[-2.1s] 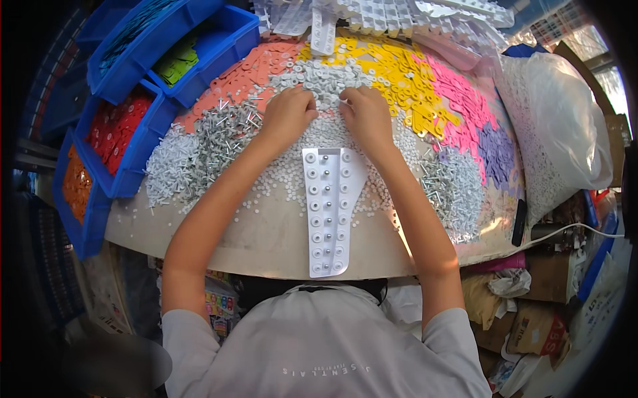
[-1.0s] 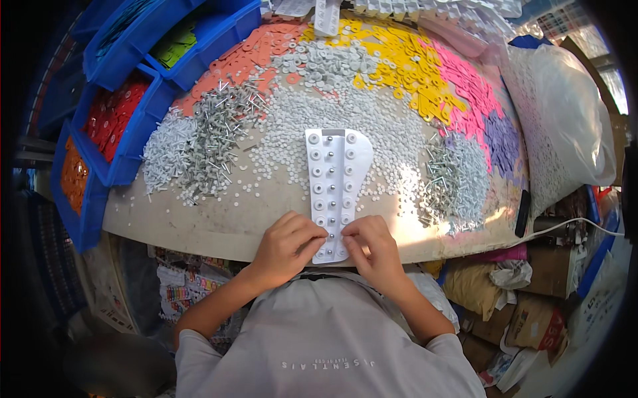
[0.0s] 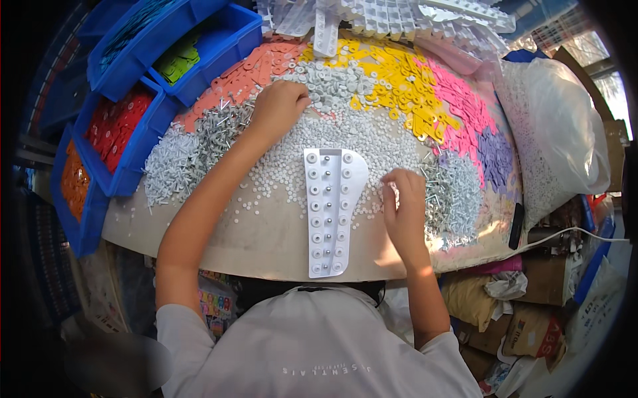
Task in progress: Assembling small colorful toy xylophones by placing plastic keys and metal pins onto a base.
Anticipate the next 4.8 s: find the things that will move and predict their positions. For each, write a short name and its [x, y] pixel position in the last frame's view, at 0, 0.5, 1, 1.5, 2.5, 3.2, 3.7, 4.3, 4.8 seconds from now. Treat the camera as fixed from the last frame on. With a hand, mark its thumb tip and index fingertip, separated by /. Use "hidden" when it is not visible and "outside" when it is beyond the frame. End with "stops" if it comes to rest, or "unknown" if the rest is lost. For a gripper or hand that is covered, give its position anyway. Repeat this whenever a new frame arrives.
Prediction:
orange xylophone key: hidden hidden hidden hidden hidden hidden hidden [67, 192] [161, 188]
red xylophone key: hidden hidden hidden hidden hidden hidden hidden [138, 112] [371, 173]
small white washer: hidden hidden [314, 132] [316, 265] stops
small white washer: hidden hidden [362, 123] [341, 263] stops
left hand: [306, 101]/[304, 96] [310, 97]/[306, 93] [306, 124]/[306, 124] [313, 263]/[314, 257] [260, 245]/[254, 231] [108, 198]/[101, 197] [77, 182]/[84, 185] [67, 190]/[66, 186] [149, 197]/[146, 176]
right hand: [389, 187]/[388, 179] [334, 104]/[329, 101] [363, 130]/[365, 125] [350, 261]/[348, 255] [381, 236]/[382, 230] [167, 152]/[155, 139] [165, 108]/[166, 102] [138, 108]/[145, 105] [366, 168]/[380, 155]

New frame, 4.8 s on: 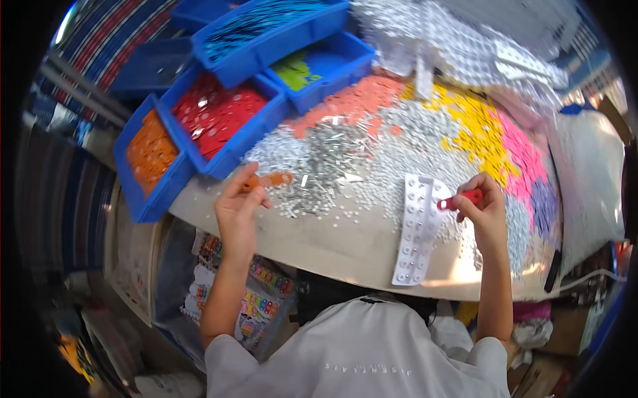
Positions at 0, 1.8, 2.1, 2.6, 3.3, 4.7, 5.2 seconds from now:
orange xylophone key: [268, 180] [417, 182] stops
red xylophone key: [460, 201] [417, 195] stops
green xylophone key: hidden hidden hidden hidden hidden [293, 64] [361, 90]
left hand: [256, 186]/[255, 165] [408, 179]/[406, 165] [397, 158]/[392, 135] [237, 48]/[228, 49] [243, 54]/[247, 48] [223, 28]/[225, 33] [223, 29]/[224, 27]
right hand: [456, 197]/[466, 188] [408, 193]/[439, 163] [407, 195]/[431, 169] [381, 148]/[390, 126] [308, 93]/[310, 83] [298, 82]/[305, 80] [377, 102]/[374, 100]

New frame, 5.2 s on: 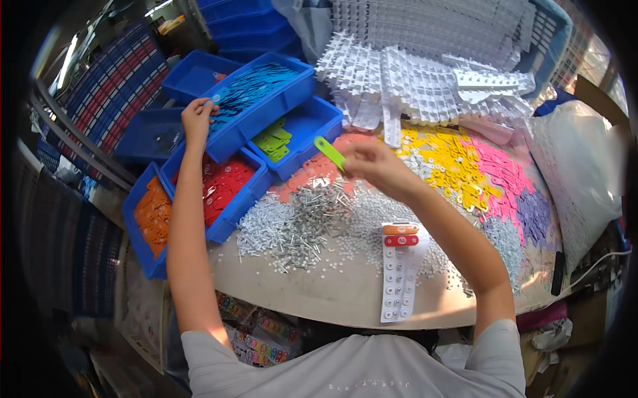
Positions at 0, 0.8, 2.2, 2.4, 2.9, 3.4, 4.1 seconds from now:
blue xylophone key: [214, 100] [364, 253] [405, 251] stops
green xylophone key: [332, 154] [433, 257] [405, 263] stops
salmon xylophone key: hidden hidden hidden hidden hidden [354, 178] [354, 264]
left hand: [216, 99]/[217, 97] [350, 258]/[351, 256] [395, 252]/[391, 246] [391, 236]/[386, 230] [369, 183]/[358, 180] [359, 181]/[351, 183] [357, 250]/[357, 257]
right hand: [348, 162]/[347, 160] [432, 277]/[437, 270] [403, 265]/[422, 242] [404, 264]/[421, 243] [437, 235]/[443, 226] [442, 188]/[445, 179] [457, 253]/[462, 250]

